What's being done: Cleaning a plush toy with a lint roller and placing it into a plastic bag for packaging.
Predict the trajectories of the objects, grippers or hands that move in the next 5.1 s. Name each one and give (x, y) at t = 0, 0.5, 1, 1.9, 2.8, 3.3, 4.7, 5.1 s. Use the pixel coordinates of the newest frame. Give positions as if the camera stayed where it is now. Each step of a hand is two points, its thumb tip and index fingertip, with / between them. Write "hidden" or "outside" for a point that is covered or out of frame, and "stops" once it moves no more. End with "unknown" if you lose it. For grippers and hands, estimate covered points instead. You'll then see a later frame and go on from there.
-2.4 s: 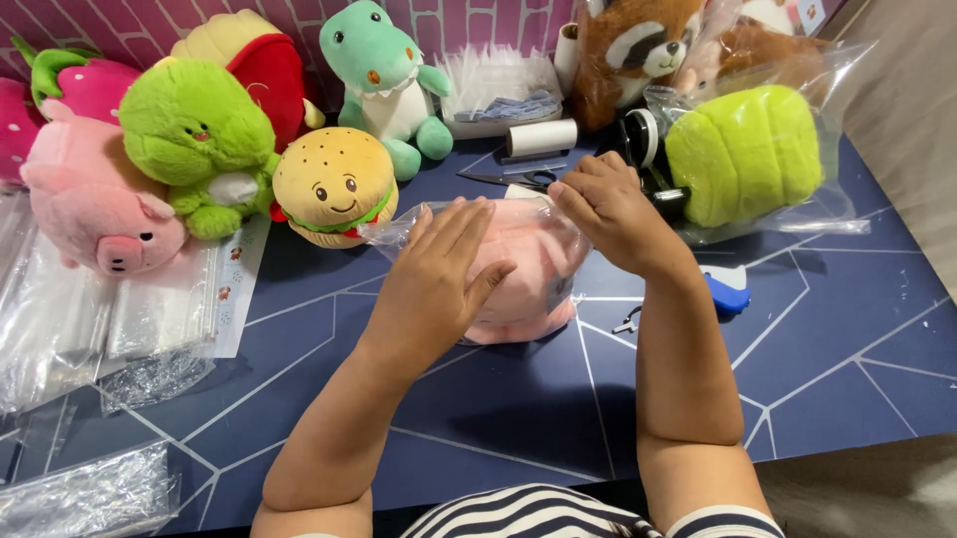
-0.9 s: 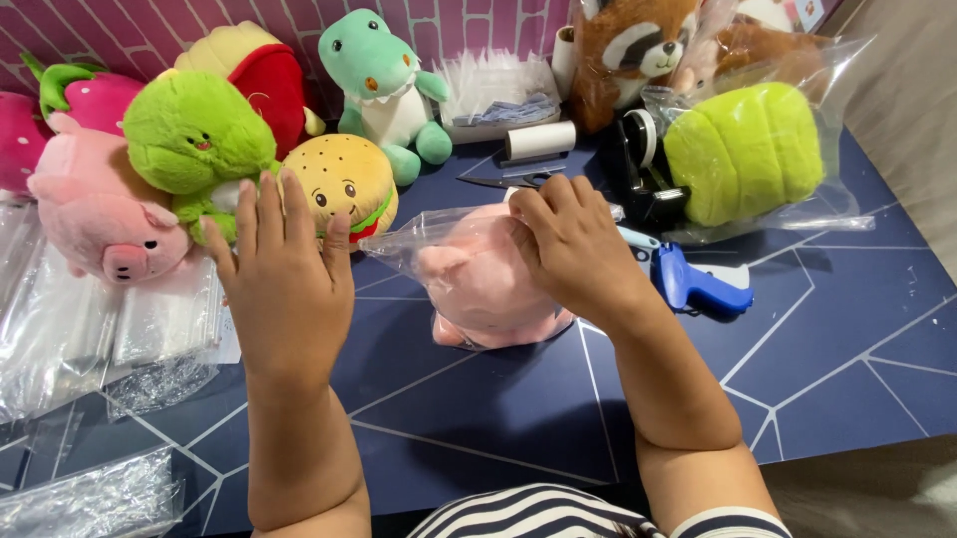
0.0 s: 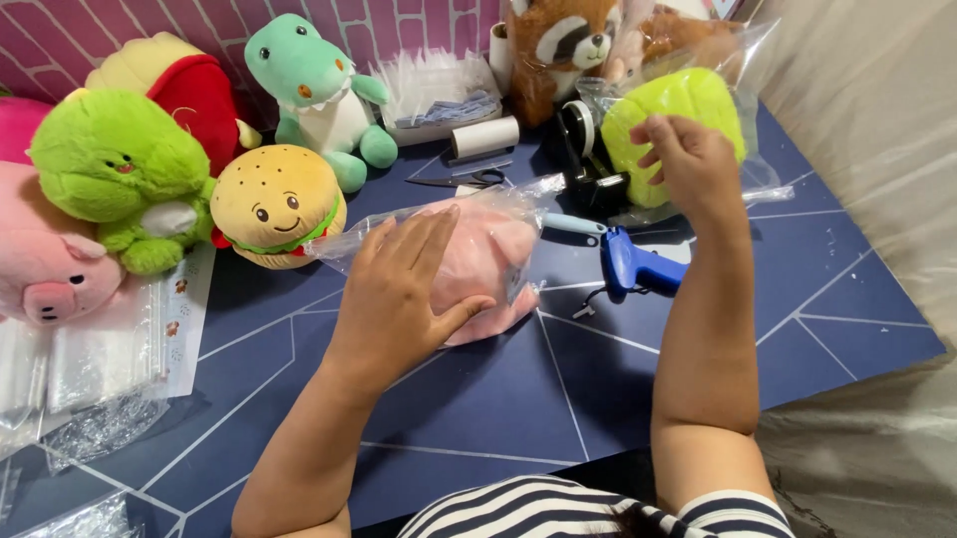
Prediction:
pink pig plush in clear plastic bag: (478, 269) (478, 268) (476, 272) (480, 268) (470, 273) (460, 282) (463, 278) (469, 278)
piece of clear tape: hidden hidden hidden (619, 186) (580, 191) (445, 219) (451, 223) (449, 206)
left hand: (493, 298)/(455, 213) (485, 304)/(466, 220) (478, 302)/(464, 223) (479, 300)/(463, 223) (475, 304)/(459, 231) (485, 311)/(448, 242) (476, 305)/(443, 249) (476, 307)/(449, 249)
right hand: (653, 120)/(632, 137) (603, 151)/(614, 185) (608, 154)/(606, 174) (615, 185)/(626, 212) (595, 206)/(581, 206) (450, 217)/(449, 213) (463, 235)/(452, 201) (456, 239)/(455, 188)

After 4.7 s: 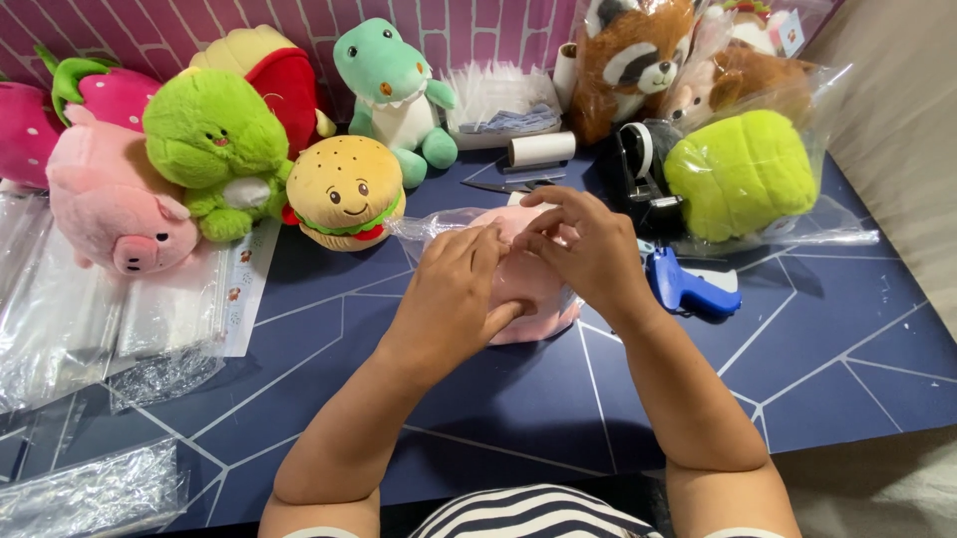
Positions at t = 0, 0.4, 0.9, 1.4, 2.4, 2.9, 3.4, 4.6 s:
pink pig plush in clear plastic bag: (520, 278) (526, 278) (533, 273) (530, 275) (509, 280) (500, 275) (507, 279) (469, 233)
piece of clear tape: (516, 224) (516, 208) (507, 188) (502, 188) hidden hidden hidden hidden
left hand: (528, 305)/(504, 249) (528, 307)/(511, 249) (534, 305)/(514, 252) (532, 305)/(510, 251) (395, 222)/(387, 210) (377, 215)/(385, 212) (493, 324)/(471, 221) (447, 246)/(416, 221)
right hand: (524, 238)/(521, 204) (518, 240)/(524, 192) (512, 206)/(507, 165) (508, 205)/(500, 176) (602, 178)/(625, 233) (611, 157)/(591, 201) (593, 304)/(523, 224) (519, 207)/(555, 160)

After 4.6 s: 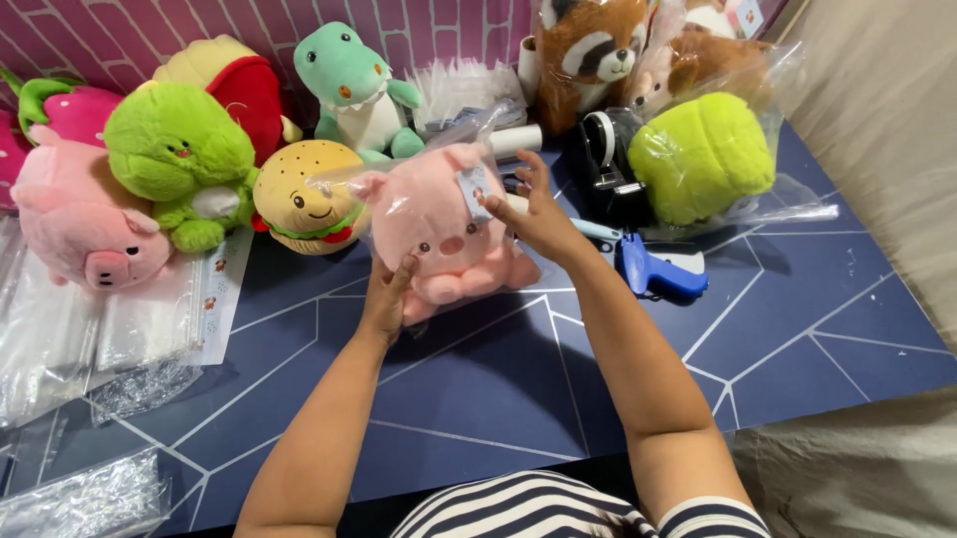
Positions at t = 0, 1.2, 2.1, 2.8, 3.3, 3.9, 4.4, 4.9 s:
pink pig plush in clear plastic bag: (441, 232) (476, 236) (474, 241) (708, 180) (715, 130) (727, 154) stops
lime green plush in clear plastic bag: (703, 157) (704, 150) (798, 121) (842, 242) (842, 242) (822, 207) (826, 153) (815, 163)
left hand: (416, 247)/(388, 223) (438, 258)/(425, 228) (440, 271)/(426, 234) (490, 312)/(468, 246) (445, 304)/(437, 260) (441, 300)/(438, 262) (435, 293)/(428, 268) (335, 309)/(306, 289)
right hand: (485, 204)/(520, 155) (676, 196)/(748, 146) (722, 175)/(813, 136) (697, 247)/(819, 204) (689, 182)/(781, 128) (808, 203)/(908, 171) (835, 156)/(846, 146) (460, 357)/(451, 337)

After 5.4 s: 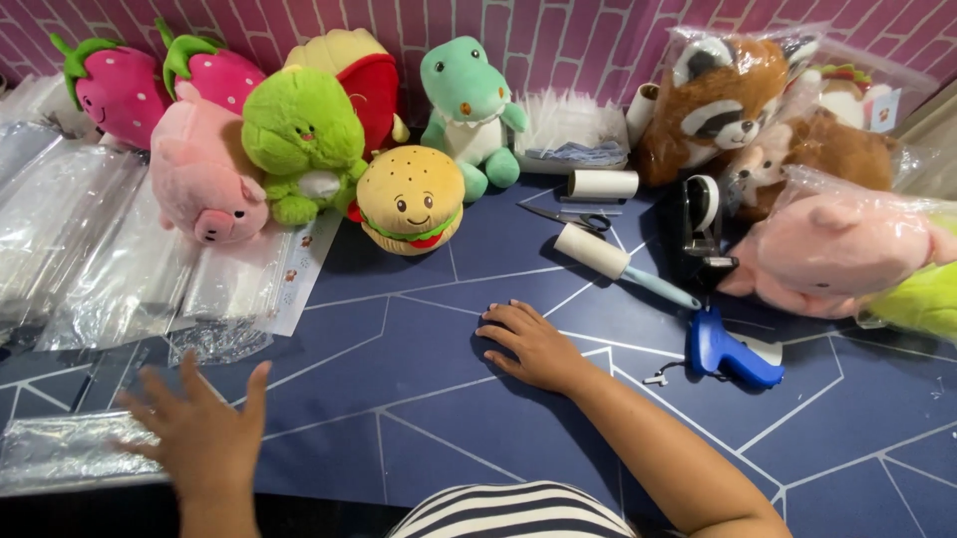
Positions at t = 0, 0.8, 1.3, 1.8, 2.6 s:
fluffy green plush with white belly: (305, 142) (305, 142) (305, 142) (310, 146) (233, 71)
left hand: (267, 362)/(195, 351) (250, 375)/(177, 365) (347, 186)/(311, 153) (334, 150)/(251, 101) (234, 66)/(127, 34)

